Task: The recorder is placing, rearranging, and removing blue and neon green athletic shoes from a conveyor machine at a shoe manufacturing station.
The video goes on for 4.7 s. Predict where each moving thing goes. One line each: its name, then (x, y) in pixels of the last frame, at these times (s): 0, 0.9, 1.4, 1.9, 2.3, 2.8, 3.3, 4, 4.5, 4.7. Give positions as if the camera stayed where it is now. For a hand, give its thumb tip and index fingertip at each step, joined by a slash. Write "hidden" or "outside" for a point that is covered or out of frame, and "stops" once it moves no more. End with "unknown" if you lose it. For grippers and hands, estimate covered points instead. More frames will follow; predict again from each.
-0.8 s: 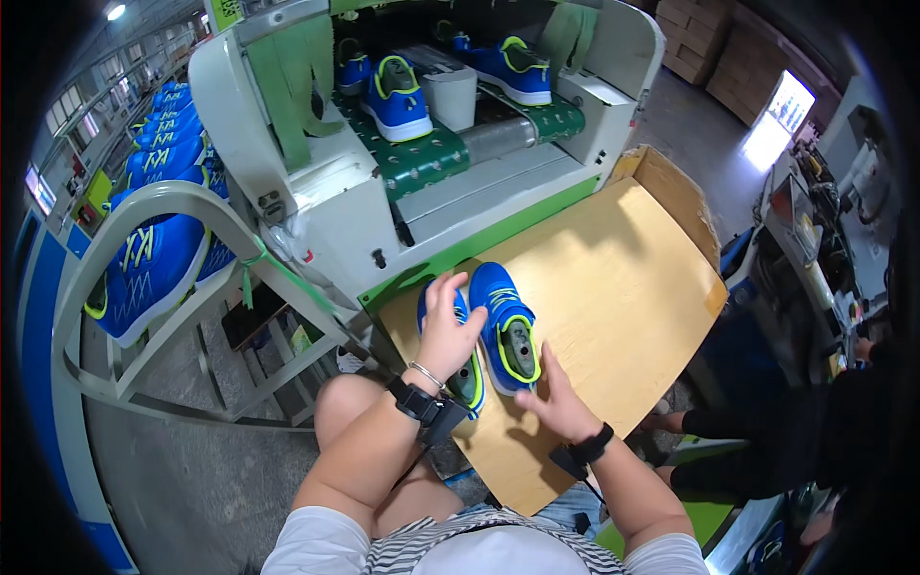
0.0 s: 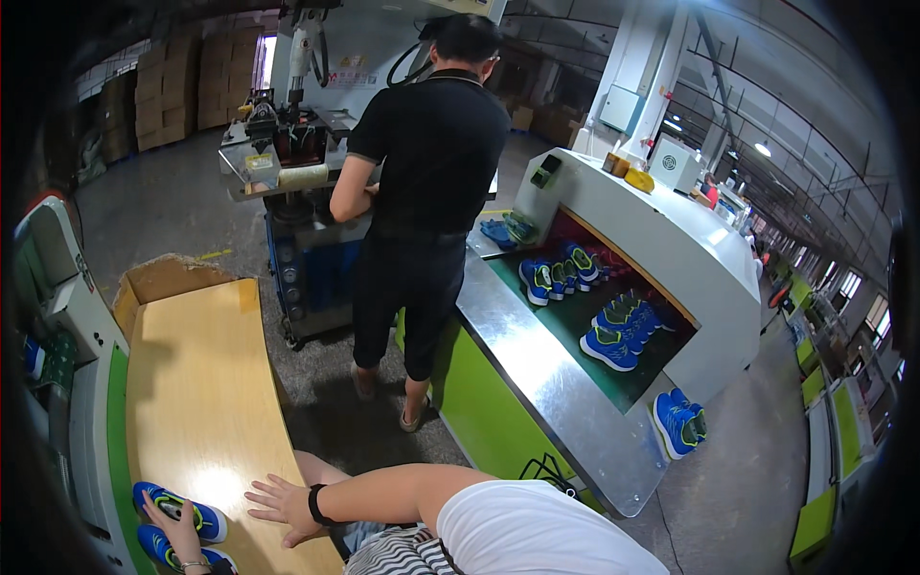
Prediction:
blue and neon green athletic shoe: (181, 512) (180, 509) (167, 505) (163, 504) stops
blue and neon green athletic shoe: hidden (180, 375) (180, 375) (149, 413) (191, 389) (172, 461) (174, 469) stops
left hand: (179, 505)/(141, 490) (196, 503)/(152, 494) (204, 490)/(156, 505) (206, 490)/(158, 510) (204, 489)/(161, 470) (205, 494)/(182, 474) (206, 495)/(184, 477) (206, 496)/(192, 481) stops
right hand: (292, 551)/(251, 510) (296, 541)/(257, 507) (295, 530)/(263, 501) (166, 455)/(141, 418) (191, 409)/(193, 361) (200, 474)/(183, 433) (296, 533)/(260, 496) unknown

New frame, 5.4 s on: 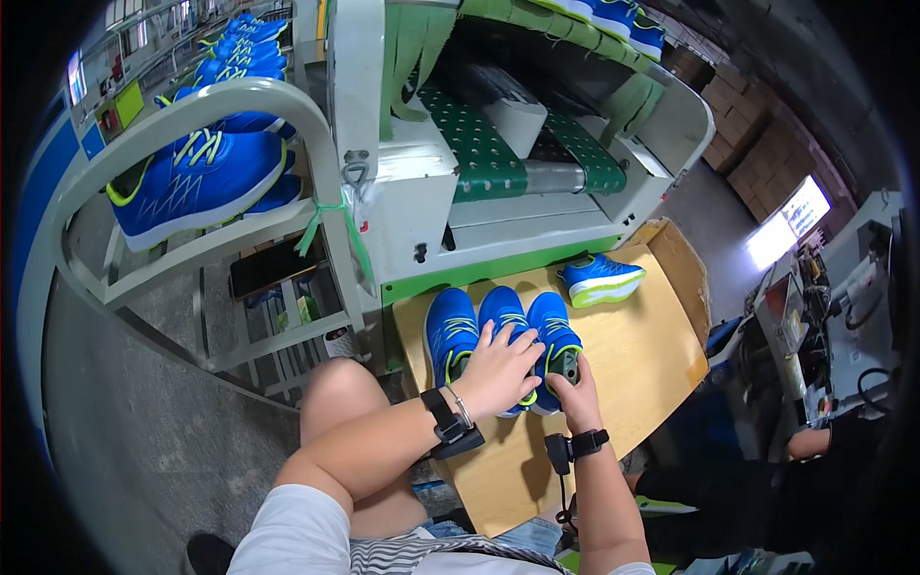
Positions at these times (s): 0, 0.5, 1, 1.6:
blue and neon green athletic shoe: (451, 339) (420, 347) stops
blue and neon green athletic shoe: (505, 331) (467, 330) stops
blue and neon green athletic shoe: (555, 346) (522, 330) stops
blue and neon green athletic shoe: (601, 280) (601, 280) (614, 314) (567, 338)
left hand: (535, 380)/(538, 348) (545, 362)/(546, 321) (543, 372)/(546, 324) (540, 369)/(538, 319)
right hand: (548, 374)/(569, 352) (563, 320)/(561, 317) (597, 316)/(643, 310) (589, 399)/(587, 383)

